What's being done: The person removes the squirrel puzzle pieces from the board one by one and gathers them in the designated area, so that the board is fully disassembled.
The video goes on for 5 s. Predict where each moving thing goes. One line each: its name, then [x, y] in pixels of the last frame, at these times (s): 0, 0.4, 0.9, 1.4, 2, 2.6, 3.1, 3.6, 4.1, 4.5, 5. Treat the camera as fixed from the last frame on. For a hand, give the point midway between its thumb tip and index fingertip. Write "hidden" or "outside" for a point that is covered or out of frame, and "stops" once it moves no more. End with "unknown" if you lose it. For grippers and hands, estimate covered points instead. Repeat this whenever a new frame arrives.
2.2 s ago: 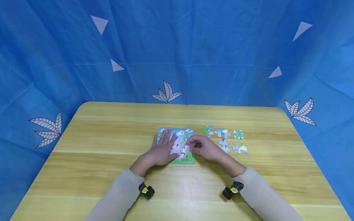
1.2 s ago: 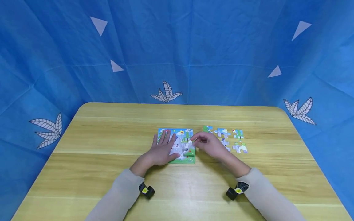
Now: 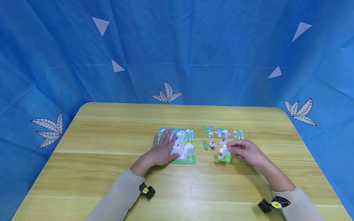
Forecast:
green corner puzzle piece with white squirrel tail: [225, 155] [242, 161] [245, 162] [246, 163] stops
right hand: [228, 147] [243, 154] [247, 155] [247, 157] [246, 156] [244, 155] [230, 153] [203, 154] [187, 151] [185, 152] [184, 156]

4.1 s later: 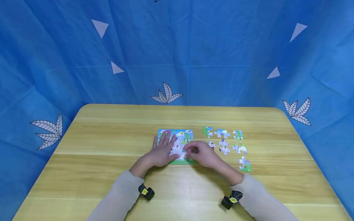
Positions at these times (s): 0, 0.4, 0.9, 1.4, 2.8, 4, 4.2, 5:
puzzle piece with pale gray squirrel body: hidden [177, 157] [177, 157] [177, 157] [177, 157] [176, 156] [178, 155] [199, 152]
left hand: [178, 144] [178, 144] [178, 144] [171, 147] unknown
right hand: [186, 152] [184, 152] [184, 156] [184, 156] [184, 156] [183, 152] [184, 151] [205, 149]

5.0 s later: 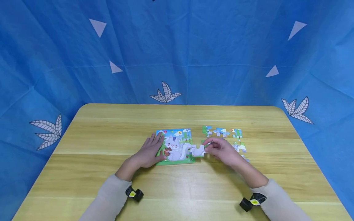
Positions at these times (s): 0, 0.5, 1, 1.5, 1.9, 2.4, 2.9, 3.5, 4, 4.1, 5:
puzzle piece with pale gray squirrel body: [197, 151] [215, 153] [229, 159] [227, 161] stops
right hand: [204, 148] [221, 149] [235, 154] [233, 156] [233, 157] [231, 155] [214, 152] [189, 151] [176, 149] [175, 150] [169, 153]

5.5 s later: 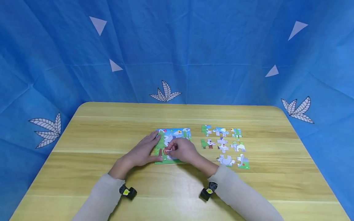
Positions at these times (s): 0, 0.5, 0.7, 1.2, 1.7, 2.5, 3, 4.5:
green corner puzzle piece with tree trunk and acorn: [164, 154] [165, 153] [164, 153] [164, 152] [168, 152] [201, 148] [209, 154] hidden
right hand: [170, 152] [171, 150] [172, 150] [171, 149] [175, 146] [205, 145] [214, 151] unknown

